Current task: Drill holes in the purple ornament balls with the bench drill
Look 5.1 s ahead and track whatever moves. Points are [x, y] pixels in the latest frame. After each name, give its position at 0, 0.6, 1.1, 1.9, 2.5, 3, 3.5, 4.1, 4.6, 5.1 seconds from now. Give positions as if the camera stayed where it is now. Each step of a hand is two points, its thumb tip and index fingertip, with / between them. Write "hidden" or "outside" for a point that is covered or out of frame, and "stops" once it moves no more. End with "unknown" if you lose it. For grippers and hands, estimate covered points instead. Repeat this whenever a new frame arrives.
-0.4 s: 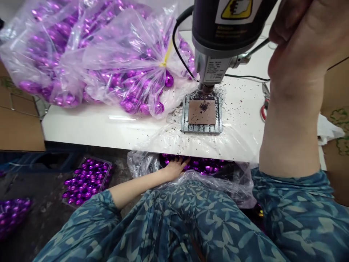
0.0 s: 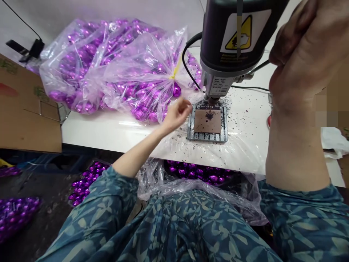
drill press feed lever: [261, 66] [264, 65] [263, 68] [262, 69] [262, 75] [262, 82] [255, 85] [260, 80] hidden hidden
purple ornament ball: [176, 91] [182, 95] [190, 113] [204, 114] [209, 119] [209, 119] [209, 118] [209, 118] [196, 175] hidden
left hand: [189, 110]/[191, 110] [187, 99]/[181, 86] [187, 107]/[195, 112] [205, 120]/[202, 107] [211, 127]/[207, 112] [211, 126]/[206, 112] [212, 127]/[207, 112] [211, 126]/[206, 112] [194, 182]/[203, 179] [200, 177]/[194, 173]

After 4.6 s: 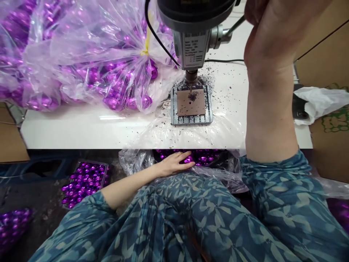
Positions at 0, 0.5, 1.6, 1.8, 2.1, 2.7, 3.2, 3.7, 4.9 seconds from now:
drill press feed lever: hidden hidden [243, 4] [244, 10] [248, 10] [250, 11] [249, 10] [241, 24] hidden
purple ornament ball: [153, 71] [153, 71] [166, 82] [174, 90] [181, 99] [190, 99] [194, 98] [193, 98] [189, 99]
left hand: [186, 165]/[194, 162] [190, 160]/[184, 158] [161, 68]/[165, 74] [172, 82]/[172, 83] [185, 100]/[180, 91] [193, 106]/[190, 91] [198, 104]/[191, 92] [198, 105]/[190, 93] [194, 107]/[186, 95]

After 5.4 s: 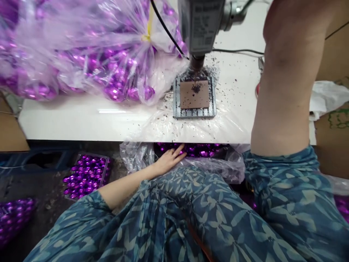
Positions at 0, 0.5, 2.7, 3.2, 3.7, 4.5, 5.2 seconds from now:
drill press feed lever: hidden hidden hidden hidden outside [251, 21] hidden
purple ornament ball: hidden hidden [189, 87] [195, 91] [197, 91] [197, 91] [189, 106]
left hand: [175, 158]/[185, 154] [174, 110]/[182, 104] [192, 93]/[187, 81] [198, 99]/[193, 83] [199, 99]/[194, 83] [200, 99]/[194, 84] [194, 114]/[189, 97]

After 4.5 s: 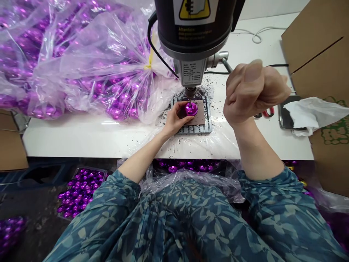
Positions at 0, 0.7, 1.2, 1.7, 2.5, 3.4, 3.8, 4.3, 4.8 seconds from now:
drill press feed lever: [227, 66] hidden hidden [233, 41] [231, 37] [234, 43] [234, 45] [234, 47] [232, 47]
purple ornament ball: [191, 109] [184, 124] [163, 166] hidden hidden hidden hidden hidden hidden
purple ornament ball: hidden hidden hidden hidden [155, 81] [176, 103] [182, 102] [188, 105] [191, 109]
left hand: [194, 117]/[188, 103] [188, 131]/[183, 116] [168, 170]/[164, 163] [166, 94]/[171, 93] [156, 82]/[157, 75] [175, 102]/[173, 95] [181, 101]/[177, 95] [188, 107]/[184, 98] [195, 116]/[189, 104]

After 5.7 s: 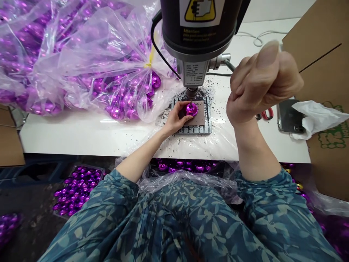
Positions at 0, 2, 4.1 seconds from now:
drill press feed lever: [230, 65] [232, 47] [235, 51]
purple ornament ball: [155, 82] hidden [191, 109]
left hand: [196, 117]/[189, 105] [160, 85]/[164, 82] [193, 116]/[191, 103]

